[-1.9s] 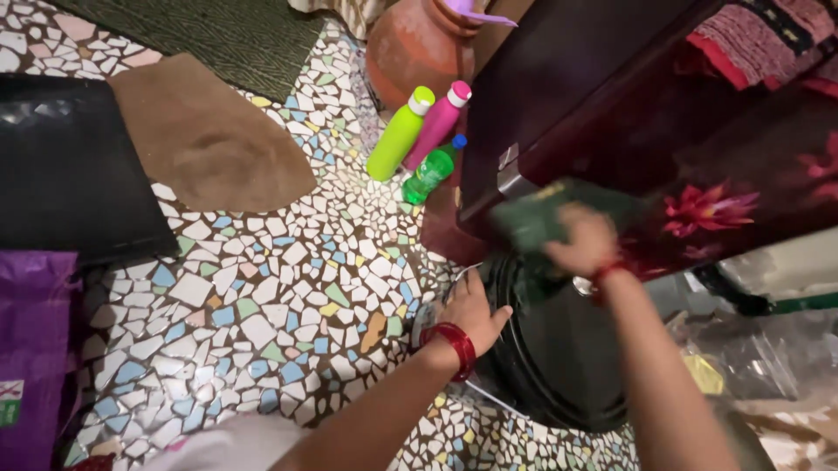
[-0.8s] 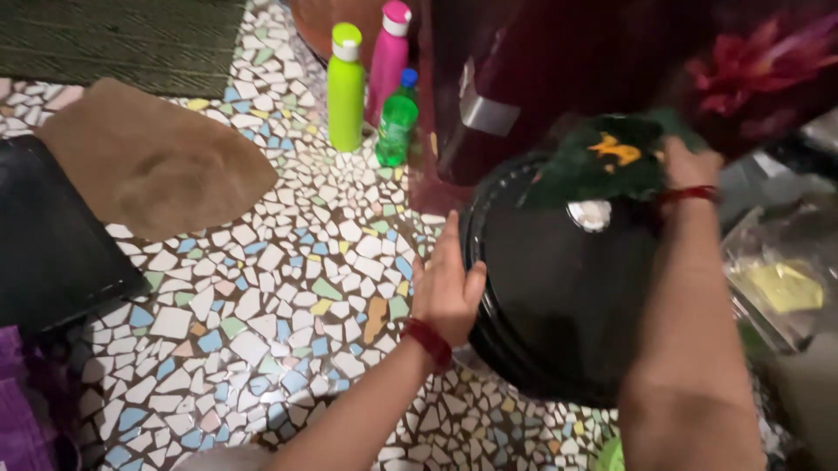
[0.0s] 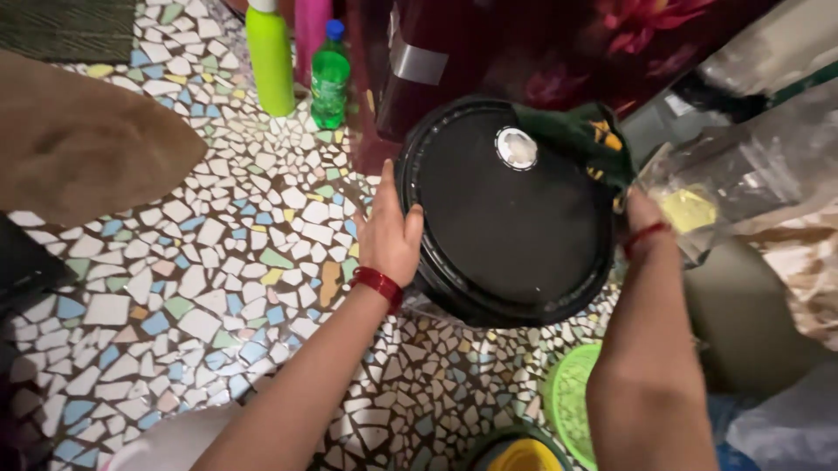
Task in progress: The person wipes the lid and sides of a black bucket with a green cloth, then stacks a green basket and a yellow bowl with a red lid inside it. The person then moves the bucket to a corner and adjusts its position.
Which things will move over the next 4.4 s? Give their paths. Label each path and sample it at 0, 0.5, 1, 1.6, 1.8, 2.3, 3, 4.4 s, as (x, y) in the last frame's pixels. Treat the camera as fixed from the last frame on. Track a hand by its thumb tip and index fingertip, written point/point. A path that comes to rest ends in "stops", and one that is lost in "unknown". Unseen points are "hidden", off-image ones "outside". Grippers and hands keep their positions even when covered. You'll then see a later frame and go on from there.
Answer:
black bucket with lid: (505, 220) (496, 244) (478, 259) (486, 272) (486, 272) (500, 244) (492, 227) (476, 205)
dark green cloth with yellow print: (587, 141) (635, 222) (561, 322) (460, 313) (516, 285) (650, 206) (653, 137) (533, 219)
left hand: (416, 207)/(383, 162) (429, 216)/(387, 172) (412, 217)/(394, 199) (434, 304)/(440, 273) (441, 300)/(463, 281) (416, 213)/(396, 177) (341, 179)/(316, 154) (522, 280)/(521, 228)
right hand: (627, 180)/(606, 189) (651, 266)/(633, 268) (531, 320)/(528, 327) (480, 337)/(482, 307) (537, 291)/(556, 266) (674, 229)/(705, 183) (687, 120)/(694, 110) (551, 249)/(565, 247)

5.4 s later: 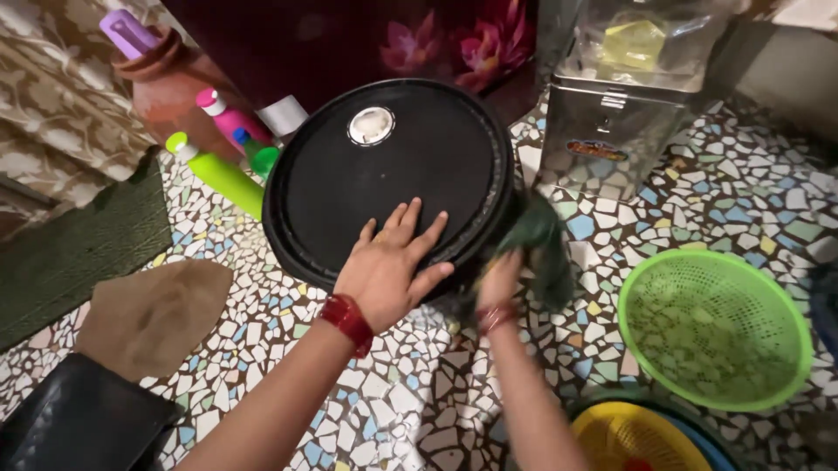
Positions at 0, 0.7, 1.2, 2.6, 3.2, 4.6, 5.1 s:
black bucket with lid: (390, 199) (388, 200) (403, 189) (386, 232) (378, 239) (362, 261) (327, 281)
dark green cloth with yellow print: (537, 246) (489, 324) (520, 216) (539, 225) (475, 363) (511, 216) (485, 318)
left hand: (447, 266)/(437, 213) (452, 268)/(445, 216) (469, 286)/(452, 209) (473, 335)/(471, 248) (469, 338)/(471, 252) (387, 401)/(410, 332) (279, 324)/(256, 286)
right hand: (508, 249)/(513, 237) (438, 326)/(445, 308) (508, 225)/(492, 220) (514, 246)/(507, 241) (480, 333)/(477, 318) (503, 249)/(481, 250) (451, 303)/(457, 288)

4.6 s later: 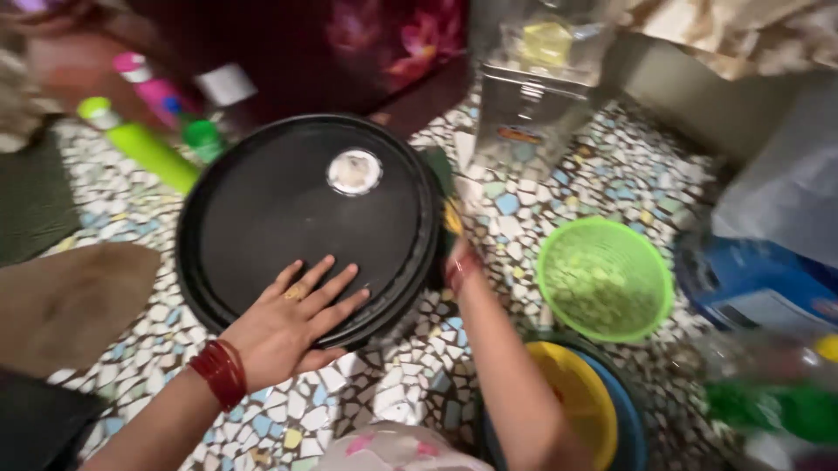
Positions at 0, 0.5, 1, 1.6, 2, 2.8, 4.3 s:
black bucket with lid: (314, 235) (277, 258) (285, 255) (274, 259) (267, 255) (244, 258) (243, 268)
dark green cloth with yellow print: (445, 199) (425, 295) (417, 335) (399, 184) (429, 295) (321, 155) (384, 281)
left hand: (344, 352)/(362, 291) (234, 298)/(207, 265) (235, 304)/(217, 263) (226, 307)/(210, 265) (220, 304)/(199, 262) (237, 280)/(172, 237) (369, 225)/(343, 172)
right hand: (439, 229)/(420, 231) (394, 283)/(399, 270) (397, 328)/(398, 317) (406, 248)/(401, 244) (444, 263)/(436, 263) (321, 167)/(336, 154) (397, 264)/(383, 259)

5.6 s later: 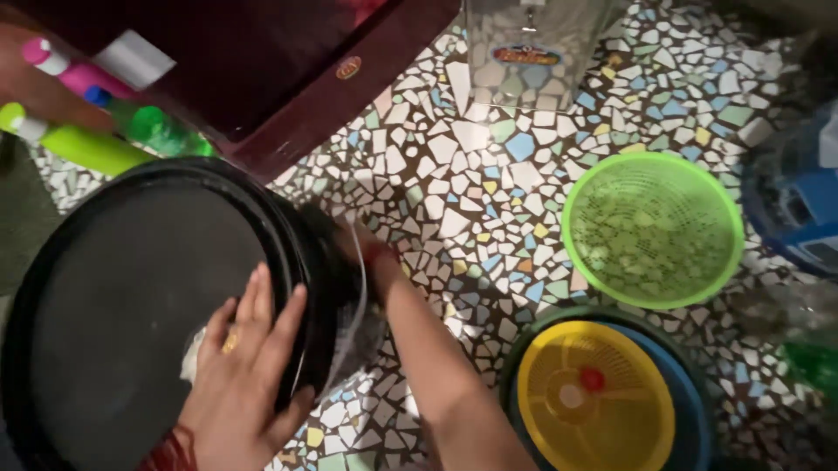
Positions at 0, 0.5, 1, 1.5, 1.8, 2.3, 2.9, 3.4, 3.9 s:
black bucket with lid: (183, 321) (153, 325) (167, 322) (146, 329) (131, 343) (125, 342) (136, 346) (101, 358) (89, 366)
dark green cloth with yellow print: (327, 242) (323, 238) (345, 259) (276, 165) (323, 246) (354, 311) (317, 249) (306, 227) (196, 188)
left hand: (312, 389)/(292, 283) (308, 285)/(213, 210) (307, 288)/(225, 206) (304, 309)/(238, 213) (253, 429)/(236, 303) (259, 426)/(228, 317) (260, 420)/(232, 313) (247, 396)/(192, 331) (225, 451)/(183, 383)
right hand: (338, 238)/(336, 228) (336, 284)/(325, 263) (340, 265)/(341, 258) (308, 240)/(300, 220) (323, 288)/(319, 269) (348, 338)/(345, 325) (320, 267)/(320, 267) (296, 193)/(289, 185) (185, 244)/(195, 195)

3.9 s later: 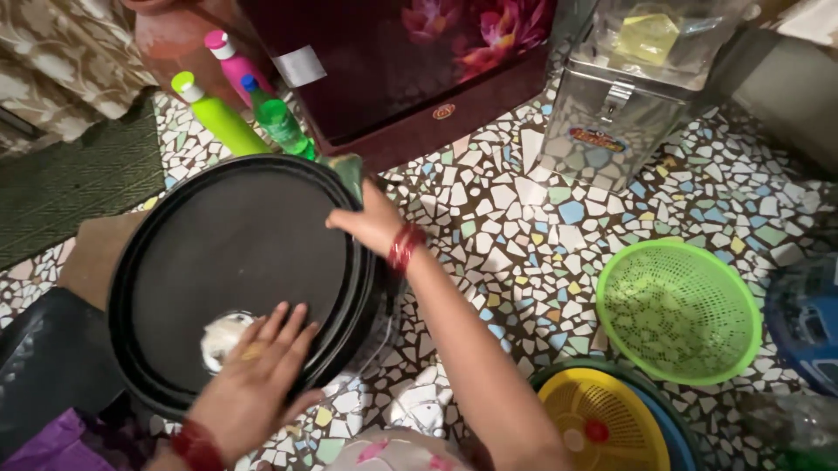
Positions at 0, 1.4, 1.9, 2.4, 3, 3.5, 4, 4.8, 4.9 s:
black bucket with lid: (251, 288) (278, 264) (290, 266) (290, 265) (251, 282) (214, 310) (237, 313) (250, 293) (253, 291)
dark green cloth with yellow print: (347, 177) (381, 225) (418, 291) (409, 252) (396, 192) (339, 226) (356, 226) (275, 186) (304, 213)
left hand: (322, 388)/(308, 322) (389, 280)/(363, 182) (390, 286)/(348, 186) (385, 288)/(353, 191) (376, 305)/(328, 220) (308, 398)/(305, 300) (365, 242)/(346, 191) (351, 236)/(349, 187) (353, 235)/(352, 186)
right hand: (329, 217)/(341, 183) (395, 233)/(377, 221) (412, 311)/(403, 309) (373, 247)/(372, 247) (398, 176)/(400, 172) (354, 210)/(349, 210) (359, 236)/(349, 239) (366, 224)/(357, 216) (375, 244)/(370, 236)

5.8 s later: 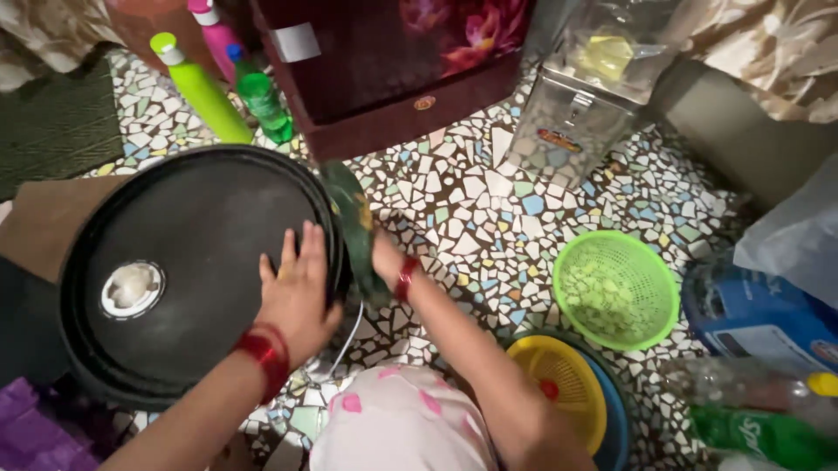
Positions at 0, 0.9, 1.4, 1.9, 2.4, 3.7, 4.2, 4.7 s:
black bucket with lid: (207, 277) (223, 302) (177, 315) (152, 345) stops
dark green cloth with yellow print: (351, 229) (387, 328) (454, 253) (252, 239) (180, 352) (442, 133) outside outside
left hand: (337, 307)/(316, 229) (335, 360)/(320, 280) (304, 314)/(295, 265) (114, 243)/(121, 214) outside (37, 232)/(60, 217) outside outside/(28, 277)
right hand: (350, 226)/(338, 223) (383, 328)/(380, 321) (442, 213)/(437, 187) (252, 180)/(239, 165) (210, 394)/(180, 367) (418, 156)/(411, 145) outside outside

